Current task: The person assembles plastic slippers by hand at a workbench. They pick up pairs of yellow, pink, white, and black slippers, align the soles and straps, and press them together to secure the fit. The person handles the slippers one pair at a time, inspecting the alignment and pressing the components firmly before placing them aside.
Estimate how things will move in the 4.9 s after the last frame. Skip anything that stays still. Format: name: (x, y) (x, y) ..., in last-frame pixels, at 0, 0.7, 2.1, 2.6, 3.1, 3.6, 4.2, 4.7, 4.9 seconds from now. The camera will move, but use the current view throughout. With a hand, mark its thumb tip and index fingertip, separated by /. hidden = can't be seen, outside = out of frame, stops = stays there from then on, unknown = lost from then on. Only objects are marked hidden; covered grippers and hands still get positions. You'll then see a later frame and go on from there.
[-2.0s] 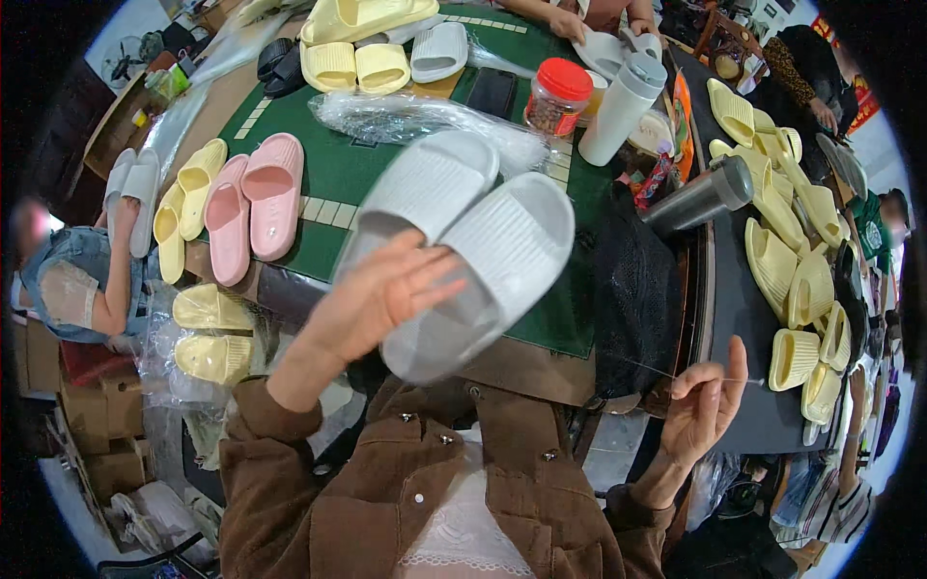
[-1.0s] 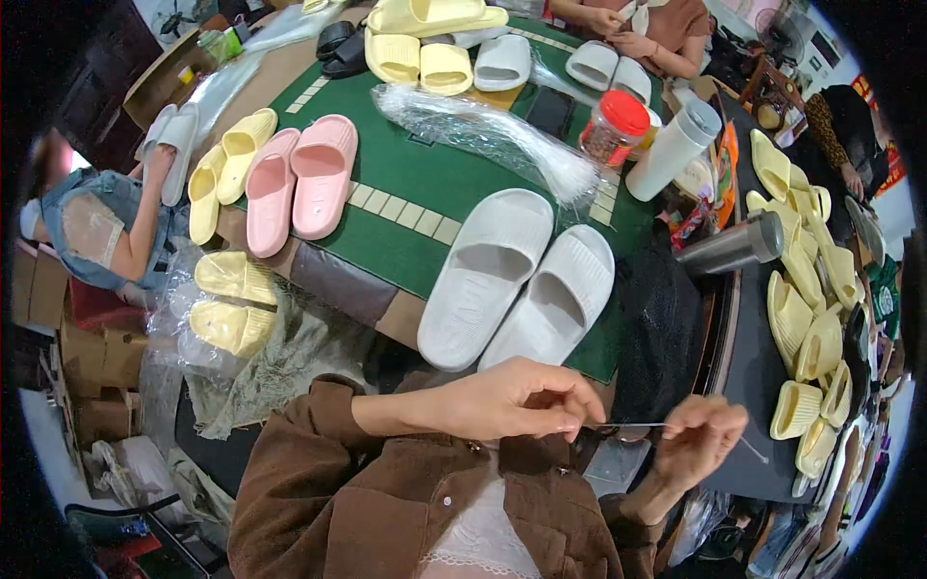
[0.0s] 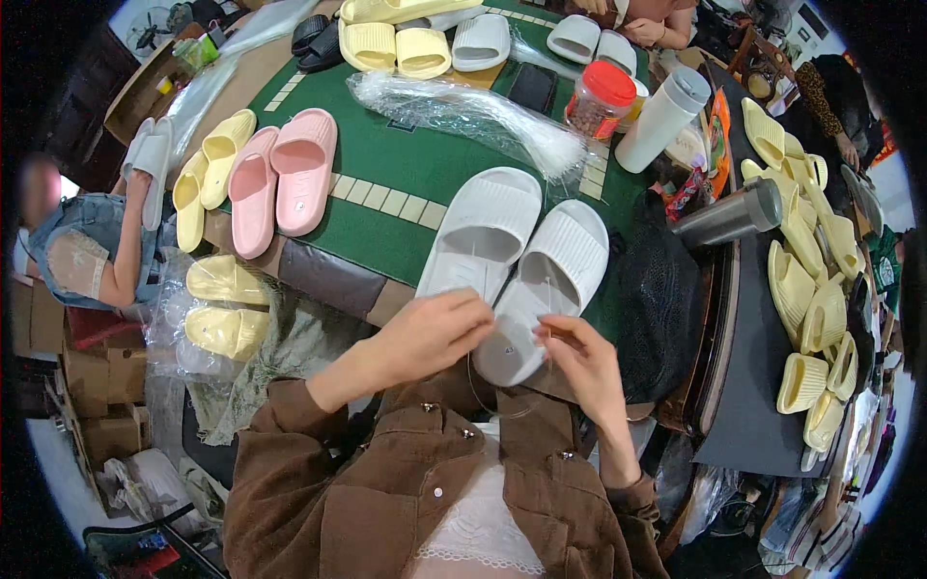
pair of light gray slippers: (514, 269) (514, 271) (503, 285) stops
thin clear plastic tie: (503, 414) (523, 272) (532, 218) (524, 204) (524, 220) (544, 206) stops
left hand: (484, 332)/(488, 318) (532, 292)/(496, 247) (519, 280)/(500, 272) (520, 281)/(498, 274) (488, 224)/(498, 209) (540, 206)/(542, 199) (534, 197)/(534, 199) stops
right hand: (549, 343)/(544, 318) (534, 261)/(527, 272) (545, 195)/(539, 192) (523, 180)/(523, 188) (531, 211)/(530, 216) (554, 200)/(547, 201) (567, 198)/(560, 183) (564, 197)/(559, 193) (567, 196)/(558, 191)

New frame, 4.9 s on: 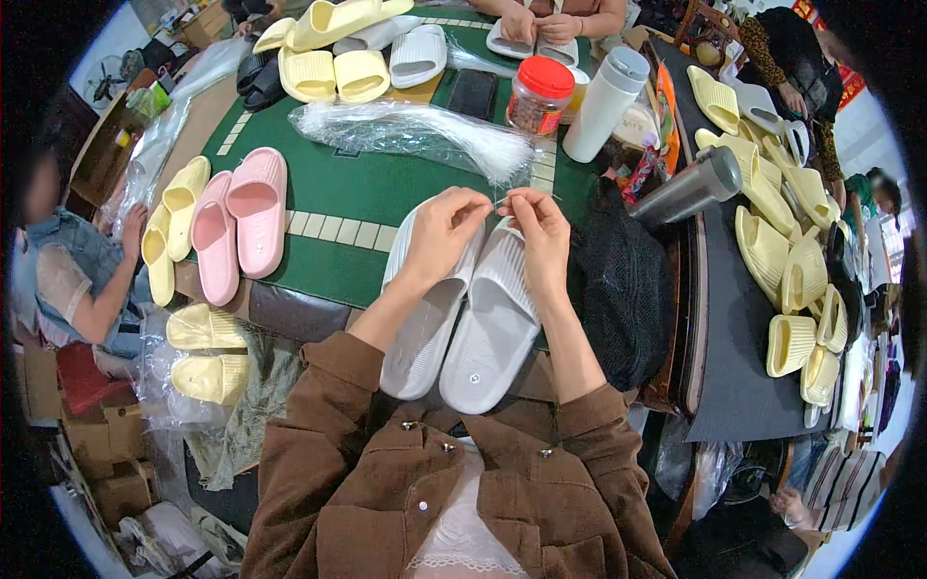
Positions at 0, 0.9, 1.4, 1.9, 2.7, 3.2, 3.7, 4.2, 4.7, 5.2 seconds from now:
left hand: (483, 209)/(485, 206) (483, 211)/(485, 204) (484, 212)/(485, 205) (479, 211)/(480, 208) (461, 198)/(471, 174) (458, 310)/(475, 285) (466, 327)/(473, 287) (467, 325)/(477, 290) (459, 322)/(473, 288) (459, 319)/(473, 289)
right hand: (517, 198)/(508, 195) (511, 199)/(503, 198) (507, 200)/(499, 200) (497, 205)/(493, 204) (537, 228)/(530, 212) (751, 333)/(749, 319) (775, 336)/(813, 340) (815, 350)/(828, 352) (819, 347)/(834, 348) (824, 371)/(833, 371)

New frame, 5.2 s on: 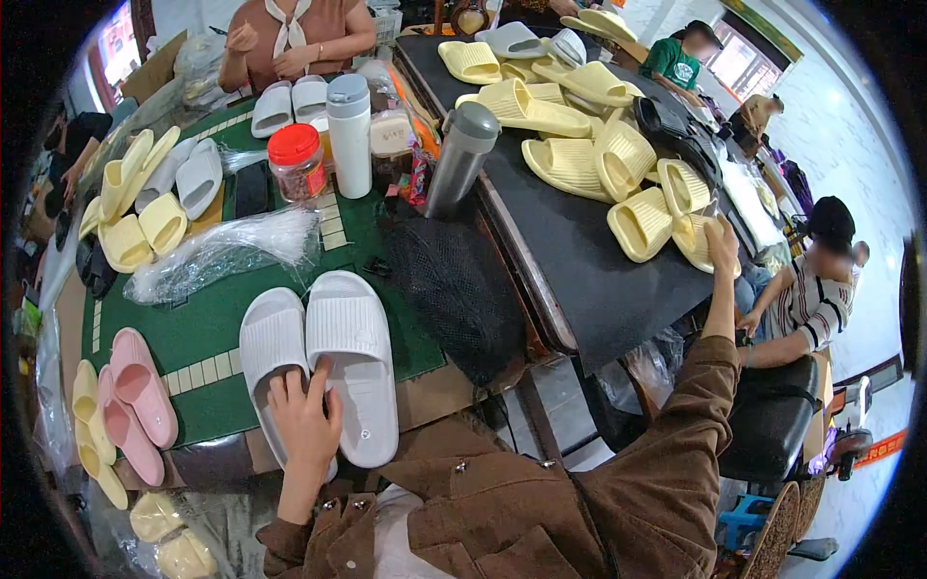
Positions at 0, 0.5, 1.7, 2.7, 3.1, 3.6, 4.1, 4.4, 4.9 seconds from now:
pair of light gray slippers: (319, 368) (319, 370) (176, 377) stops
pair of pale yellow slippers: (697, 217) (683, 210) (670, 240) (294, 369) (313, 361) (320, 377) (324, 370) (332, 363) (338, 363)
left hand: (329, 394)/(322, 362) (332, 393)/(324, 363) (169, 381)/(163, 362) (165, 395)/(161, 385) (280, 336)/(266, 313) (307, 348)/(293, 319) (308, 346)/(295, 317) (353, 359)/(340, 320) (349, 362)/(337, 321)
right hand: (709, 220)/(719, 213) (695, 193)/(691, 194) (734, 251)/(707, 236) (388, 356)/(374, 320) (390, 356)/(389, 315) (407, 390)/(398, 338) (410, 393)/(396, 348) (411, 408)/(392, 369) (636, 222)/(646, 199)

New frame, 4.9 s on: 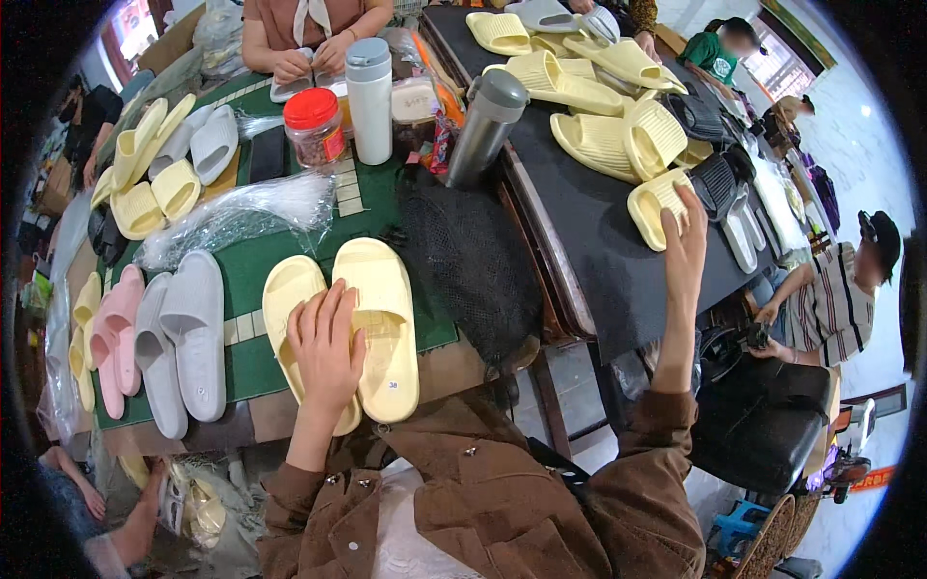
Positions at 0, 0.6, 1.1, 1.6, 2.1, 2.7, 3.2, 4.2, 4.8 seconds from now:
pair of pale yellow slippers: (345, 334) (344, 334) (341, 334) (333, 340) stops
pair of pale yellow slippers: (662, 198) (619, 267) (618, 261) (615, 231) (615, 228) (628, 236) (623, 239) (617, 231) (614, 235)
right hand: (666, 208)/(677, 185) (620, 231)/(619, 222) (644, 232)/(649, 206) (675, 221)/(665, 197) (641, 220)/(644, 204) (650, 235)/(652, 222) (645, 239)/(648, 230) (637, 245)/(640, 225) (634, 235)/(637, 216)

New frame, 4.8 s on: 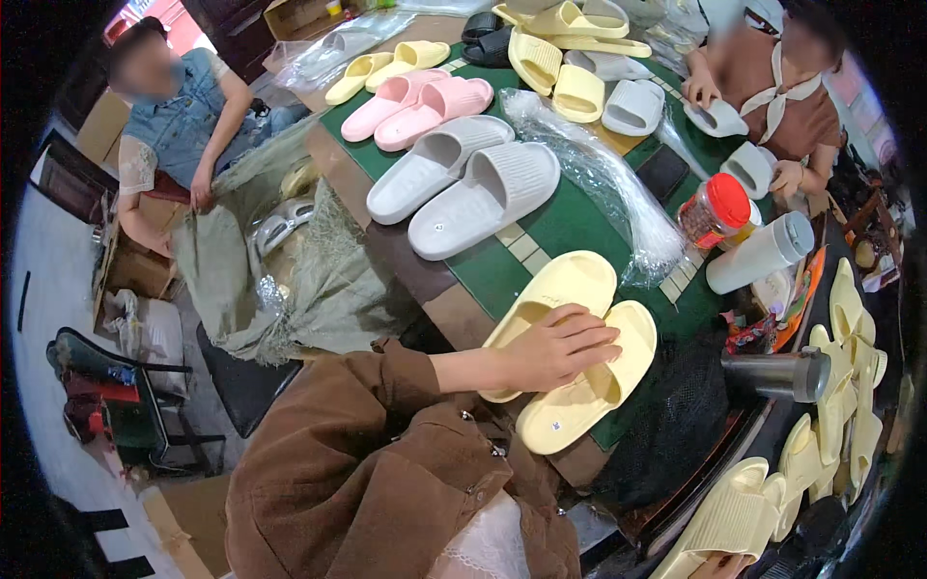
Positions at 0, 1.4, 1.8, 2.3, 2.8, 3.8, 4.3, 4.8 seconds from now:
pair of pale yellow slippers: (571, 350) (501, 193) (387, 90) stops
pair of pale yellow slippers: (727, 523) (732, 526) (731, 527) (723, 528) (655, 419) (553, 338) (563, 355) (565, 357)
left hand: (584, 364)/(618, 349) (479, 197)/(483, 186) (386, 89)/(388, 81) (447, 183)/(462, 166) (500, 283)/(522, 278) (508, 305)/(533, 273) (526, 348)/(548, 297) (524, 337)/(548, 297)
right hand: (733, 539)/(747, 532) (731, 548)/(748, 541) (736, 548)/(752, 542) (730, 544)/(743, 534) (674, 432)/(695, 405) (594, 378)/(614, 352) (653, 324)/(666, 311) (672, 314)/(674, 306)

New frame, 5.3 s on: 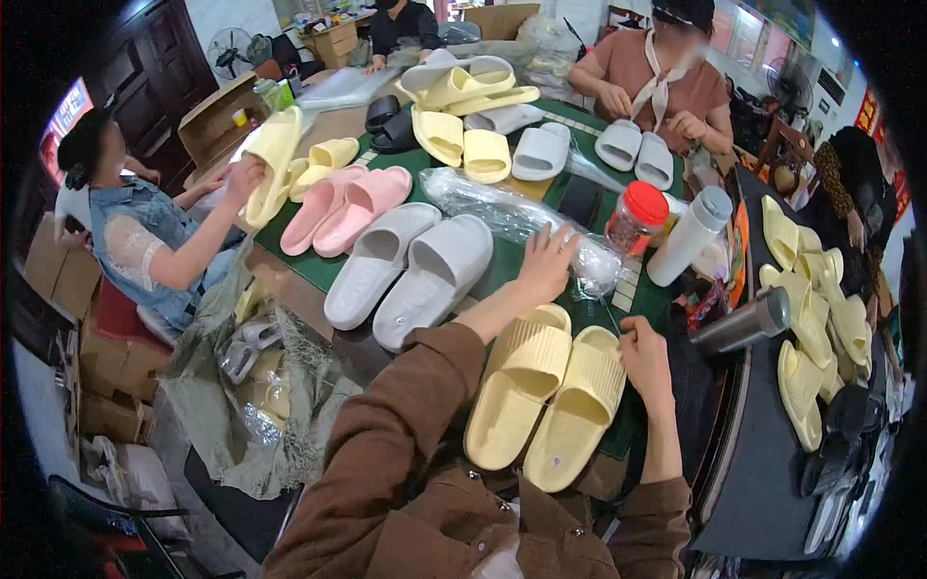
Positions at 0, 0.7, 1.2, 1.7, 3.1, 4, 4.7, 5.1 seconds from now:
thin clear plastic tie: (611, 318) (637, 335) (698, 415) (703, 391) (540, 392) (495, 493) (523, 478) (543, 412)
left hand: (564, 272)/(573, 236) (562, 261)/(569, 232) (562, 259)/(568, 232) (565, 270)/(573, 241) (506, 316)/(532, 309) (492, 403)/(507, 378) (486, 425)/(508, 391) (517, 430)/(517, 377)
right hand: (627, 335)/(623, 327) (656, 371)/(650, 374) (732, 466)/(724, 474) (679, 453)/(672, 449) (599, 454)/(599, 447) (599, 444)/(602, 433) (583, 444)/(578, 428) (563, 447)/(564, 426)

